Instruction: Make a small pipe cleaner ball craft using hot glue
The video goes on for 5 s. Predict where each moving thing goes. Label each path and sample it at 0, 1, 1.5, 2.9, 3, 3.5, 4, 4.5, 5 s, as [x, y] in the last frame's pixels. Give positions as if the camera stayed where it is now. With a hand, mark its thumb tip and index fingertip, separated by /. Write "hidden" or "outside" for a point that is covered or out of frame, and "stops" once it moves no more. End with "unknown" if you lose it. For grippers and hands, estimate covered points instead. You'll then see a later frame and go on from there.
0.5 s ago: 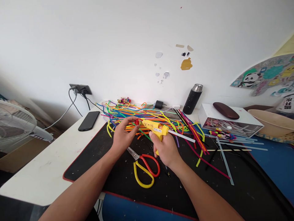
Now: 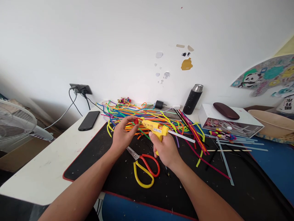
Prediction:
yellow hot glue gun: [157, 130] [157, 130] [157, 129] [157, 130] [157, 130] [157, 129] [164, 125] [166, 124] [149, 141]
red and yellow pipe cleaner ball: [138, 122] [137, 121] [137, 121] [137, 121] [137, 121] [137, 121] [141, 123] [142, 123] [118, 109]
left hand: [138, 124]/[137, 119] [138, 123]/[137, 119] [138, 124]/[136, 119] [138, 123]/[136, 119] [138, 123]/[136, 119] [138, 123]/[135, 119] [140, 125]/[138, 121] [141, 126]/[138, 121] [118, 111]/[114, 109]
right hand: [148, 133]/[152, 142] [148, 134]/[153, 143] [148, 133]/[153, 143] [148, 133]/[151, 142] [148, 133]/[151, 142] [148, 133]/[151, 141] [154, 126]/[155, 137] [156, 124]/[158, 138] [142, 144]/[146, 145]

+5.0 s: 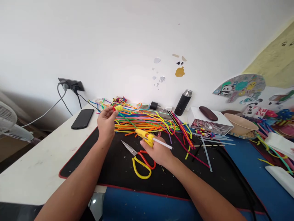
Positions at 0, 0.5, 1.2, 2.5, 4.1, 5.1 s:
yellow hot glue gun: [147, 138] [132, 148] [131, 156] stops
red and yellow pipe cleaner ball: [118, 109] [125, 111] [137, 120] [146, 127] [147, 127] [148, 128]
left hand: [118, 110]/[114, 108] [126, 114]/[121, 110] [136, 122]/[134, 118] [142, 129]/[145, 126] [146, 130]/[144, 127] [148, 131]/[147, 126]
right hand: [141, 141]/[143, 142] [130, 154]/[137, 149] [145, 125]/[145, 129] [148, 129]/[149, 134] stops

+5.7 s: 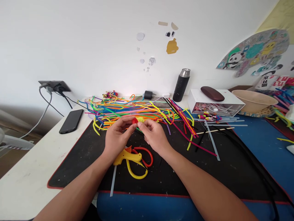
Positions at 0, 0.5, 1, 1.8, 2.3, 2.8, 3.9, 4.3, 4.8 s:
red and yellow pipe cleaner ball: [138, 120] [140, 121] [140, 125] [135, 123] [137, 129] [138, 132] [140, 129] [139, 127] [137, 123]
left hand: [138, 125]/[136, 120] [137, 124]/[135, 119] [137, 124]/[136, 121] [134, 119]/[132, 116] [136, 123]/[133, 111] [137, 126]/[133, 112] [139, 127]/[138, 124] [139, 127]/[137, 123] [134, 125]/[132, 120]
right hand: [137, 121]/[143, 130] [137, 121]/[138, 127] [133, 127]/[139, 128] [136, 123]/[139, 125] [136, 123]/[137, 126] [135, 123]/[136, 128] [138, 121]/[139, 127] [138, 119]/[140, 127] [143, 115]/[143, 126]

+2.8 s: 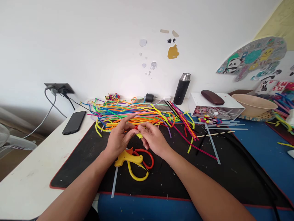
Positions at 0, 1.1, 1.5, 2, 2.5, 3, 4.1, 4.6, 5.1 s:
red and yellow pipe cleaner ball: [139, 134] [141, 131] [141, 129] [138, 126] [135, 123] [137, 124] [140, 126] [138, 125] [137, 124]
left hand: [139, 128]/[135, 115] [140, 129]/[139, 126] [141, 129]/[139, 125] [136, 127]/[134, 123] [134, 124]/[131, 120] [136, 125]/[133, 122] [138, 128]/[136, 124] [137, 126]/[134, 123] [136, 126]/[134, 123]
right hand: [137, 125]/[137, 130] [140, 123]/[141, 129] [141, 122]/[142, 129] [145, 118]/[144, 129] [148, 117]/[150, 127] [147, 117]/[153, 132] [138, 129]/[139, 125] stops

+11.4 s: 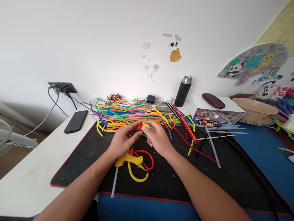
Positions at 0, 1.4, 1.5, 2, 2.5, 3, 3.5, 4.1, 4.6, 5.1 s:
left hand: [143, 133]/[143, 122] [140, 130]/[142, 126] [141, 130]/[142, 126] [138, 131]/[142, 126] [138, 132]/[142, 124] [138, 132]/[142, 126] [138, 132]/[141, 126] [137, 132]/[141, 126] [138, 131]/[141, 125] [137, 129]/[140, 124]

